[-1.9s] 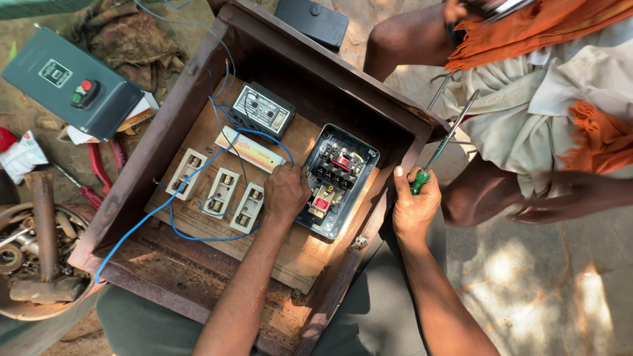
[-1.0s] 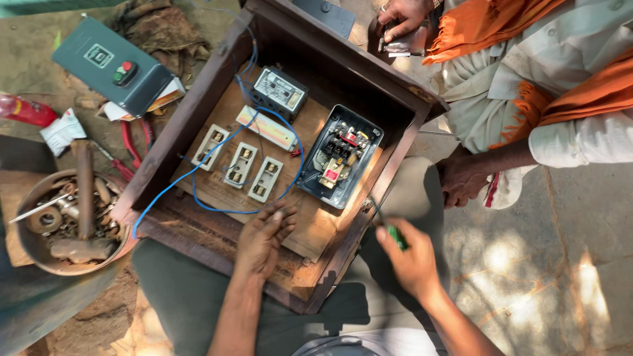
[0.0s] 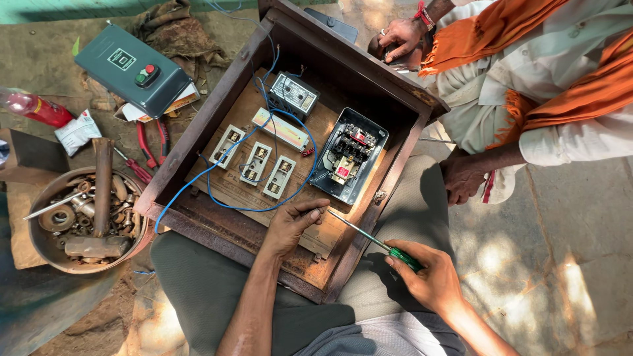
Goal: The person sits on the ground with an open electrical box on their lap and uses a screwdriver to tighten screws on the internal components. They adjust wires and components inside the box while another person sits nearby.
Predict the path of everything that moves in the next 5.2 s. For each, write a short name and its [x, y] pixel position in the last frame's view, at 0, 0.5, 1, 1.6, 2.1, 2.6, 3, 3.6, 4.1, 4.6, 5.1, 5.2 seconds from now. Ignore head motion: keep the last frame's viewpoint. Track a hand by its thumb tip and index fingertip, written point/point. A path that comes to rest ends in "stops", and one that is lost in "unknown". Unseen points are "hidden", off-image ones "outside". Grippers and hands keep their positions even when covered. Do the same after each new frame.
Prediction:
green-handled screwdriver: [376, 241] [395, 223] [405, 176] [403, 189] [362, 234] [305, 273] [250, 310] [250, 317] [247, 309] stops
left hand: [320, 215]/[325, 203] [292, 197]/[294, 195] [310, 199]/[315, 197] [305, 196]/[311, 199] [310, 197]/[312, 201] [314, 198]/[315, 198] [310, 202]/[310, 197] [296, 196]/[311, 195] [303, 186]/[295, 195] [301, 192]/[296, 198] [304, 195]/[300, 200] [301, 197]/[295, 200]
right hand: [388, 259]/[389, 242] [397, 234]/[400, 219] [407, 198]/[414, 187] [403, 200]/[403, 192] [370, 253]/[364, 233] [281, 310]/[270, 300] [283, 308]/[270, 298] [287, 308]/[277, 297] [292, 299]/[281, 288] stops

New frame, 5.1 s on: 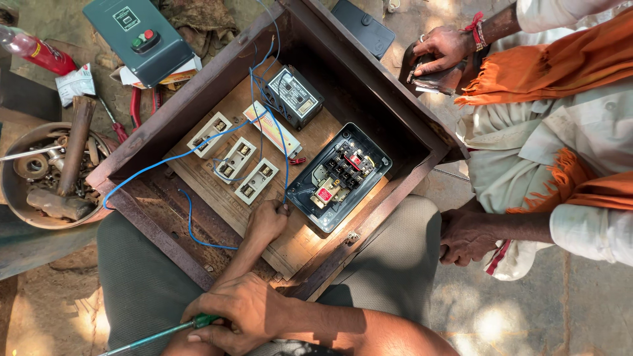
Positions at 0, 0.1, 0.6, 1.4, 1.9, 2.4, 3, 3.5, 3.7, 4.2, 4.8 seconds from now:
green-handled screwdriver: [148, 339] [146, 337] [150, 335] [160, 310] [167, 312] [156, 311] [147, 310] [173, 303] [163, 305] [157, 306] [157, 305]
black starter base with contactor: [338, 178] [338, 178] [338, 178] [327, 187] [326, 196] [329, 193] [329, 194] [328, 193] [329, 191] [333, 190] [335, 185]
left hand: [286, 205]/[283, 209] [283, 207]/[278, 207] [306, 214]/[297, 222] [290, 212]/[281, 219] [289, 225]/[281, 227] [297, 226]/[298, 233] [294, 228]/[295, 235] [292, 226]/[287, 228] [292, 224]/[288, 231] [295, 221]/[295, 231] [299, 214]/[293, 228]
right hand: [195, 341]/[194, 321] [197, 337]/[195, 319] [199, 336]/[198, 315] [201, 322]/[203, 301] [201, 324]/[202, 302] [201, 321]/[203, 301] [200, 318]/[200, 298] [197, 312]/[198, 297] [197, 315]/[199, 298] stops

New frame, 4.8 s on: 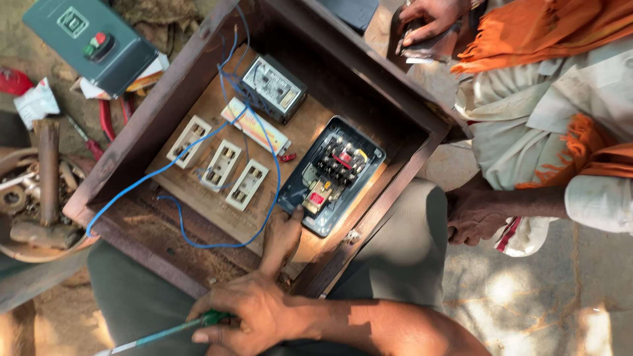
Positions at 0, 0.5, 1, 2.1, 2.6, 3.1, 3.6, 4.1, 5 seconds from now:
green-handled screwdriver: [158, 335] [158, 341] [172, 335] [158, 339] [135, 351] [137, 352] [149, 348] [147, 347] [140, 343]
left hand: [299, 208]/[295, 223] [285, 221]/[288, 220] [275, 214]/[284, 213] [292, 217]/[293, 208] [294, 219]/[295, 210] [293, 217]/[294, 209] [292, 217]/[293, 209] [286, 221]/[288, 212] [283, 219]/[284, 207]
right hand: [201, 342]/[202, 318] [199, 348]/[199, 325] [205, 338]/[201, 323] [199, 344]/[198, 321] [199, 347]/[198, 326] [198, 349]/[196, 327] [195, 350]/[195, 329] [195, 350]/[196, 330] [200, 340]/[196, 316]

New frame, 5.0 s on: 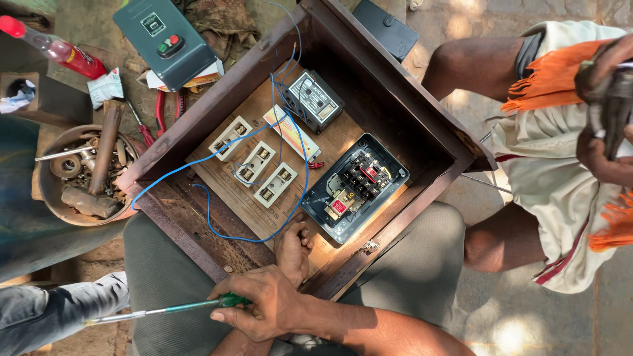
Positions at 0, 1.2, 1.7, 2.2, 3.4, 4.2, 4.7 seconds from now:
green-handled screwdriver: [166, 311] [351, 288] [351, 281] [359, 273] [356, 265] [345, 243] [344, 242]
left hand: [302, 225]/[304, 214] [291, 227]/[299, 228] [312, 228]/[315, 231] [320, 217]/[324, 226] [328, 217]/[327, 223] [335, 255]/[340, 229] [321, 248]/[331, 224]
right hand: [218, 318]/[217, 296] [362, 315]/[366, 293] [369, 315]/[371, 289] [376, 306]/[372, 281] [375, 298]/[366, 268] [354, 254]/[359, 254] [354, 255]/[359, 257]

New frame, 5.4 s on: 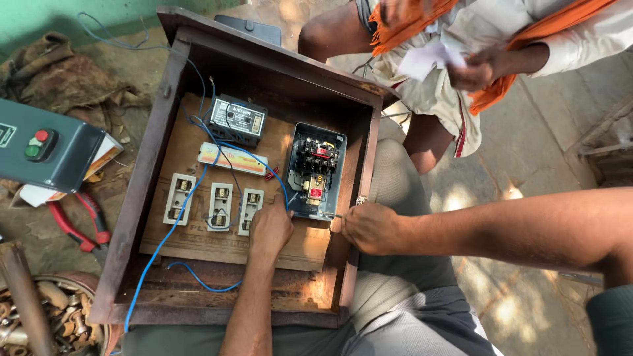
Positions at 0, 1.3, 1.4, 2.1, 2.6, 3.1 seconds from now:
left hand: [291, 213]/[279, 197] [288, 210]/[285, 191] [287, 209]/[285, 189] [281, 202]/[285, 190] stops
right hand: [353, 236]/[362, 229] [356, 220]/[358, 208] [365, 228]/[356, 210] [344, 220]/[356, 215] [349, 213]/[361, 210] [334, 218]/[344, 211]

